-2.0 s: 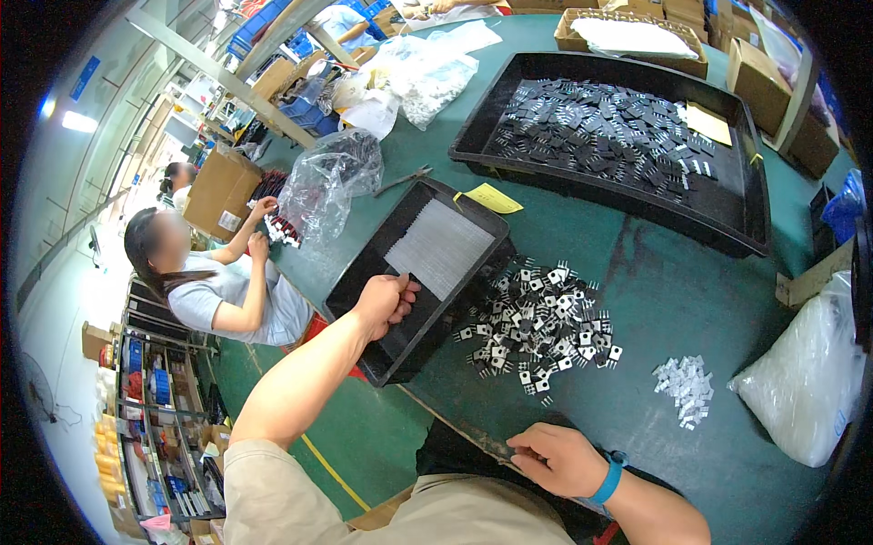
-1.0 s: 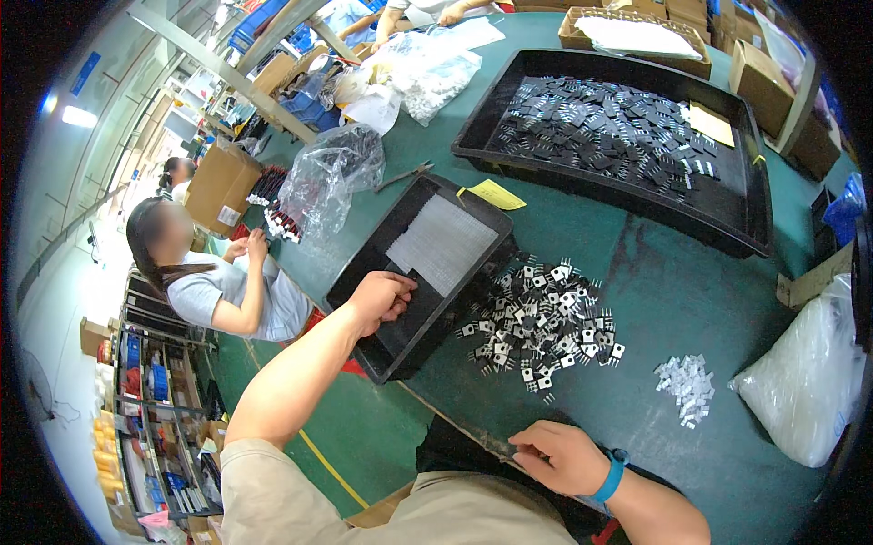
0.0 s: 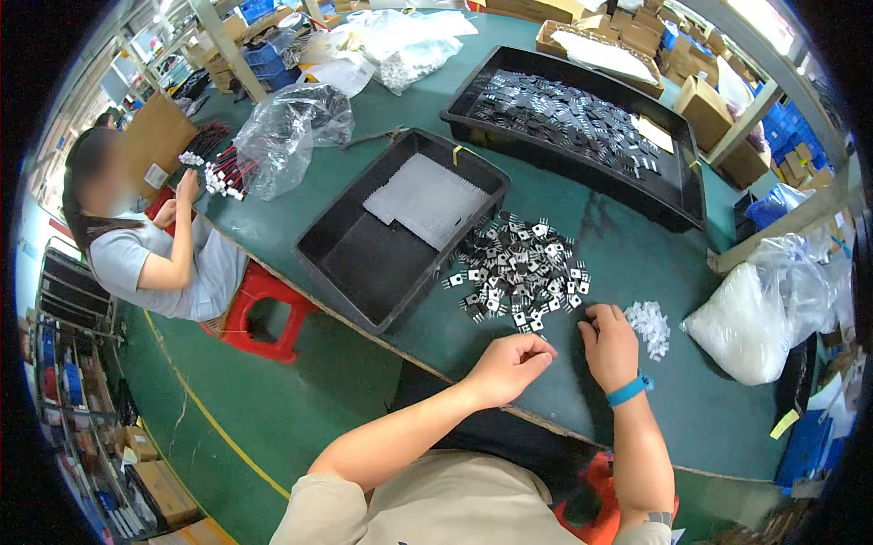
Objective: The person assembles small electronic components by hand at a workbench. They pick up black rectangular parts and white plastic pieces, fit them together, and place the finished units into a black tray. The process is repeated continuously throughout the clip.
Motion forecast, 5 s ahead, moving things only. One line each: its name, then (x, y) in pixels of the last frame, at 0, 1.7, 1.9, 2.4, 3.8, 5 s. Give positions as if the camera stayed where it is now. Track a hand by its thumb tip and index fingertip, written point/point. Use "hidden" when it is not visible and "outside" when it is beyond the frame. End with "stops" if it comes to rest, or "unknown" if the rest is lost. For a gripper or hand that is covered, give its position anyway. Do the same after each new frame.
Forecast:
stack of black three-pin components: hidden (553, 353) (552, 357) (513, 336) (502, 326) (523, 350)
left hand: (548, 358)/(551, 356) (545, 358)/(555, 365) (544, 364)/(553, 353) (507, 342)/(512, 344) (501, 335)/(504, 328) (519, 361)/(519, 348)
right hand: (583, 328)/(592, 315) (559, 369)/(566, 356) (552, 369)/(561, 361) (547, 344)/(549, 328) (543, 345)/(550, 327) (532, 355)/(527, 355)

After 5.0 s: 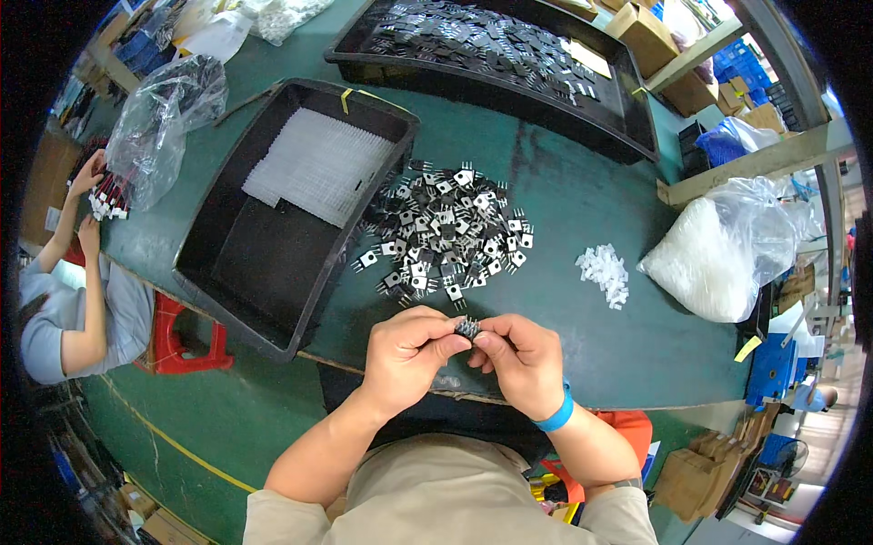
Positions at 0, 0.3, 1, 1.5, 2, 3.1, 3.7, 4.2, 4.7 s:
stack of black three-pin components: (467, 328) (451, 326) (450, 312) (462, 325) (448, 320) (458, 313) (493, 323) (525, 339) (511, 336)
pile of small white plastic sleeves: (604, 272) (604, 272) (604, 272) (604, 272) (604, 272) (604, 272) (604, 272) (597, 266) (559, 292)
left hand: (465, 343)/(462, 328) (449, 341)/(447, 327) (450, 327)/(448, 313) (461, 343)/(459, 323) (450, 341)/(447, 318) (459, 332)/(457, 312) (494, 344)/(491, 317) (521, 354)/(523, 337) (510, 352)/(512, 327)
right hand: (479, 333)/(473, 332) (471, 333)/(468, 327) (473, 339)/(479, 327) (474, 336)/(477, 333) (477, 321)/(477, 310) (476, 325)/(477, 317) (524, 328)/(525, 321) (578, 279)/(595, 242) (552, 291)/(563, 260)

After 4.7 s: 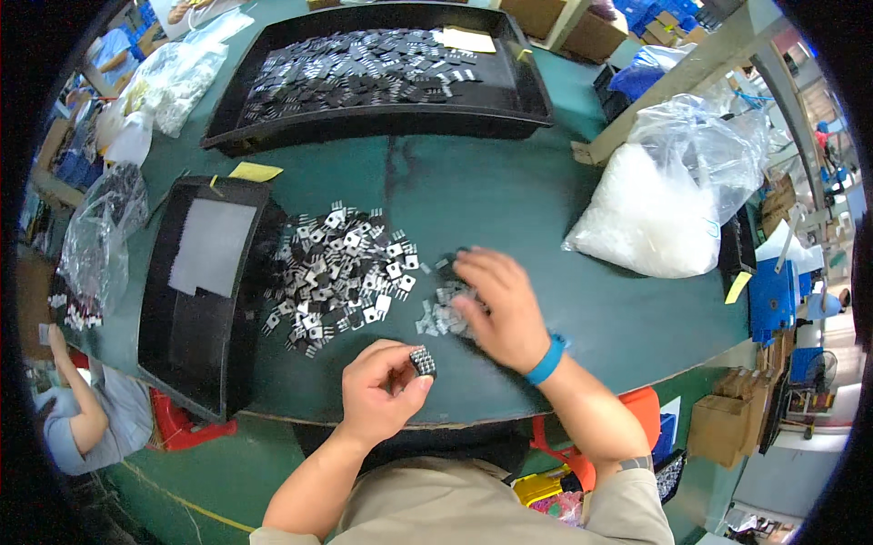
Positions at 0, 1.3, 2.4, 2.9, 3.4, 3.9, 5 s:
stack of black three-pin components: (423, 361) (440, 368) (444, 371) (440, 372) (442, 372) (444, 373) (451, 370)
small white plastic sleeve: hidden (495, 294) (495, 294) (495, 294) (504, 299) (432, 363) hidden
left hand: (427, 378)/(420, 352) (440, 388)/(436, 356) (442, 391)/(438, 358) (441, 390)/(435, 361) (441, 389)/(438, 359) (444, 390)/(437, 361) (453, 387)/(447, 357)
right hand: (459, 303)/(460, 269) (453, 356)/(454, 343) (473, 360)/(446, 342) (492, 326)/(483, 313) (513, 307)/(510, 294) (464, 369)/(445, 360) unknown

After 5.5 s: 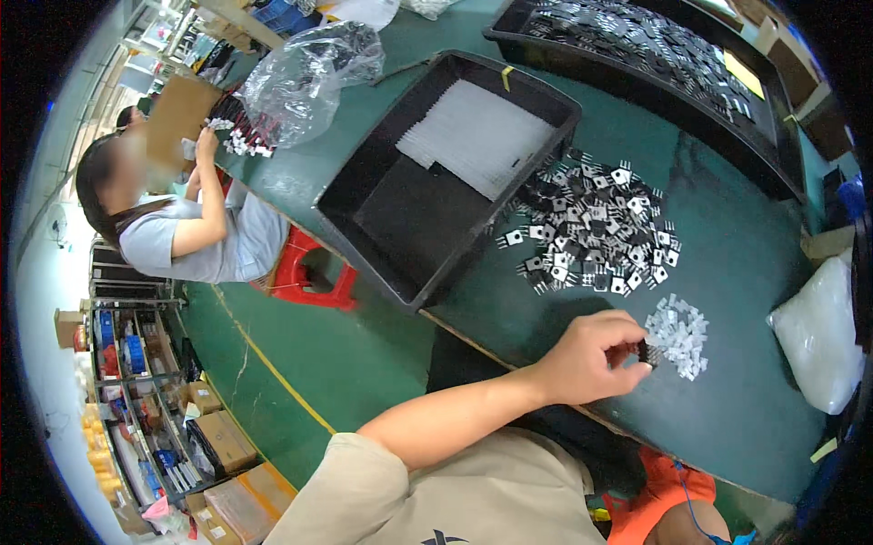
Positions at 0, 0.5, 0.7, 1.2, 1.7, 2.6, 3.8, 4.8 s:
stack of black three-pin components: (648, 354) (646, 351) (645, 352) (639, 358) (641, 372) (643, 379) stops
left hand: (639, 373)/(645, 344) (639, 367)/(640, 339) (636, 368)/(641, 341) (628, 372)/(638, 350) (629, 390)/(644, 358) stops

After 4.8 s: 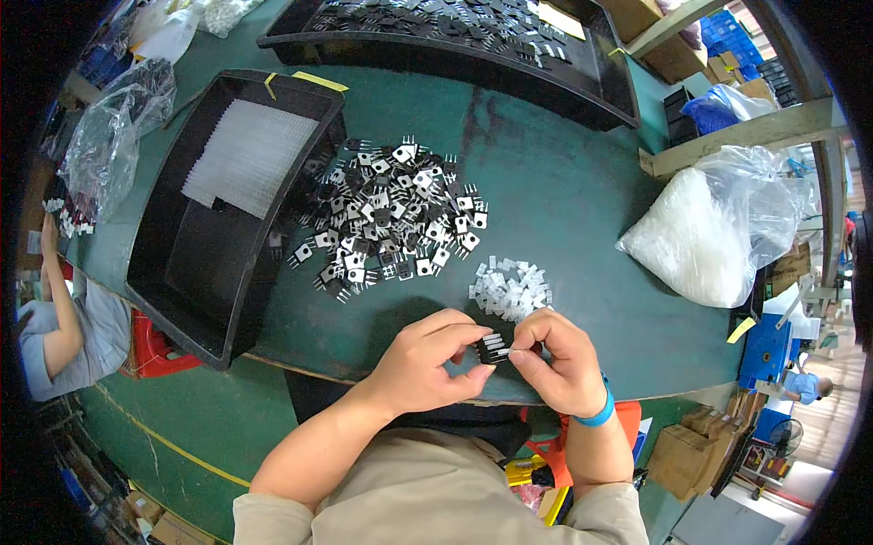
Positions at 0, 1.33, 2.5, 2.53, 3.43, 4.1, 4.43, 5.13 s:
right hand: (512, 355)/(521, 349) (532, 361)/(523, 345) (520, 354)/(527, 345) (518, 355)/(525, 346) (525, 366)/(510, 351) (538, 332)/(539, 320) (527, 325)/(527, 318) (515, 356)/(516, 344)

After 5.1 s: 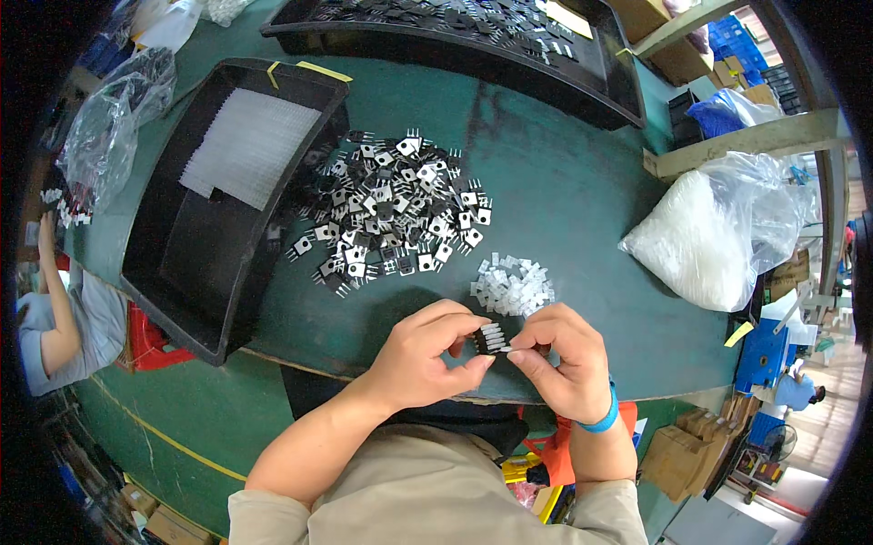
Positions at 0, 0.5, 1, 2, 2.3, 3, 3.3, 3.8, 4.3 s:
stack of black three-pin components: (491, 338) (490, 337) (491, 340) (381, 405) (215, 259) (204, 209) (211, 204) (214, 206) hidden
left hand: (483, 360)/(487, 323) (484, 358)/(486, 322) (483, 362)/(487, 320) (379, 424)/(369, 386) (229, 277)/(221, 258) (214, 215)/(210, 226) (221, 211)/(216, 224) stops
right hand: (516, 355)/(518, 343) (521, 360)/(514, 349) (509, 363)/(508, 319) (400, 429)/(366, 376) (401, 417)/(374, 377) (393, 420)/(372, 392) (391, 418)/(370, 392) (392, 419)/(372, 394) (394, 419)/(376, 396)

